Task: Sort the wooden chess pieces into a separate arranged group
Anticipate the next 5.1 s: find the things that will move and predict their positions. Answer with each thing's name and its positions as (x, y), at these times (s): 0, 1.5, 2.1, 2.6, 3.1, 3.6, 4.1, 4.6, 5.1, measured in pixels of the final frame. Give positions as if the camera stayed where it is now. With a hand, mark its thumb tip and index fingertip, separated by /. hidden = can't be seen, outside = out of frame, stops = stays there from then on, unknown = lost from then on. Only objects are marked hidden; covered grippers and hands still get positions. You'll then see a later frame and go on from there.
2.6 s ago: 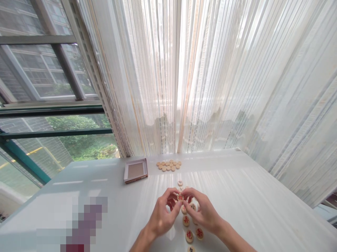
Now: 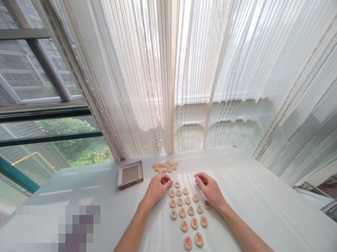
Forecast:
wooden chess piece with black character: (174, 167) (174, 167) (174, 167) (179, 172) (185, 178) (192, 186) (190, 186) (190, 186) (189, 188)
left hand: (171, 180)/(171, 182) (172, 184)/(172, 182) (166, 171)/(169, 169) unknown
right hand: (196, 176)/(195, 178) (196, 176)/(195, 179) (196, 175)/(195, 178) (196, 175)/(194, 178) (197, 175)/(194, 178) (190, 190)/(186, 185) (191, 186)/(191, 188) stops

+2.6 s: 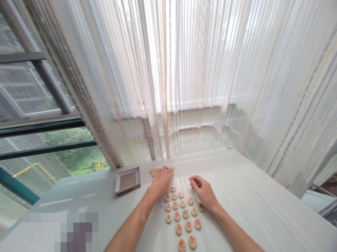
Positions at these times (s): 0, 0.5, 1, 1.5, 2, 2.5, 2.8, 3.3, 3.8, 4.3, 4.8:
wooden chess piece with black character: (174, 177) (179, 183) (185, 189) (184, 191) (184, 190) (183, 192) (178, 196) (173, 209) (173, 208) (170, 210) (172, 211)
right hand: (191, 179)/(189, 182) (191, 179)/(190, 182) (184, 194)/(180, 190) (185, 190)/(185, 192) (184, 191)/(184, 192) (184, 191)/(183, 191) (181, 196)/(176, 194) (175, 213)/(171, 210) (175, 213)/(173, 207) (172, 211)/(172, 210) (173, 209)/(174, 213)

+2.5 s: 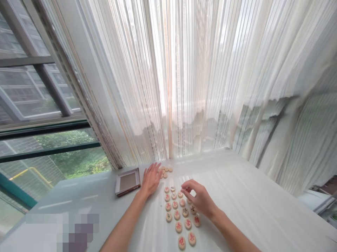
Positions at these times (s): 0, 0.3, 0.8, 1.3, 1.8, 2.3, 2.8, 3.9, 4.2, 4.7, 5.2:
wooden chess piece with black character: (183, 190) (178, 194) (173, 206) (173, 206) (170, 207) (172, 209) (171, 209) (171, 208) (173, 209) stops
left hand: (162, 171)/(162, 164) (165, 187)/(167, 182) (170, 208)/(171, 207) (171, 210)/(173, 203) (170, 211)/(172, 205) (173, 216)/(175, 205) (172, 215)/(173, 205) (172, 213)/(172, 206) (173, 217)/(174, 207) (173, 215)/(173, 206) (173, 215)/(174, 208)
right hand: (184, 190)/(183, 190) (181, 194)/(177, 192) (175, 210)/(172, 208) (176, 211)/(173, 205) (173, 208)/(173, 208) (173, 206)/(175, 211) (174, 209)/(173, 209) (178, 213)/(175, 209) (176, 211)/(175, 209) (178, 212)/(175, 210) (176, 210)/(174, 213)

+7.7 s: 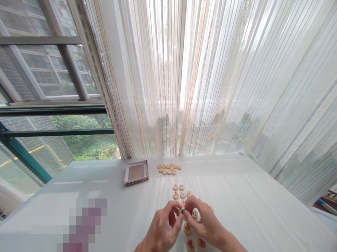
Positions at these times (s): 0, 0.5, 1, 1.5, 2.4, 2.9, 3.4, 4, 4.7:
wooden chess piece with black character: (182, 211) (182, 211) (181, 212) (181, 212) (162, 194) (180, 208) (176, 213) (174, 225) (177, 230)
left hand: (182, 216)/(183, 209) (181, 215)/(183, 210) (183, 218)/(183, 210) (181, 215)/(182, 210) (163, 193)/(163, 194) (180, 209)/(178, 207) (180, 211)/(175, 211) (178, 227)/(178, 224) (179, 233)/(178, 227)
right hand: (186, 212)/(187, 214) (187, 215)/(185, 214) (185, 212)/(185, 214) (186, 215)/(186, 215) (191, 202)/(187, 198) (183, 215)/(181, 210) (193, 200)/(189, 199) (200, 187)/(197, 187) (200, 186)/(197, 187)

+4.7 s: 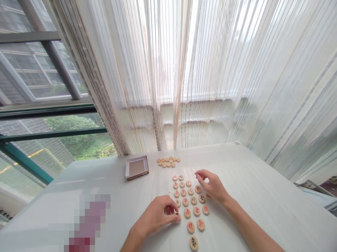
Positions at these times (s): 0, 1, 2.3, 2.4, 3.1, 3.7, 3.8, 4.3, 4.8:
wooden chess piece with black character: (178, 160) (178, 160) (178, 160) (178, 160) (178, 159) (185, 171) (184, 177) (186, 188) (187, 185)
left hand: (180, 218)/(178, 213) (178, 220)/(178, 215) (178, 214)/(178, 212) (178, 211)/(178, 209) (177, 161)/(179, 158) (186, 173)/(187, 170) (184, 182)/(186, 178) (177, 199)/(178, 196) (178, 211)/(179, 212)
right hand: (198, 175)/(196, 176) (197, 177)/(194, 178) (198, 172)/(197, 174) (198, 172)/(197, 174) (198, 171)/(196, 173) (197, 174)/(194, 173) (194, 180)/(191, 178) (187, 191)/(185, 190) (189, 189)/(186, 186)

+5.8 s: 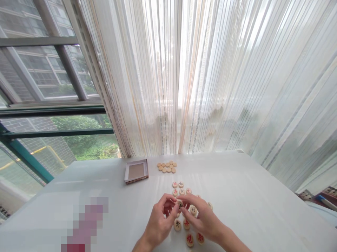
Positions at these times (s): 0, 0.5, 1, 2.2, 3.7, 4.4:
left hand: (180, 203)/(178, 203) (180, 206)/(178, 199) (178, 206)/(178, 197) stops

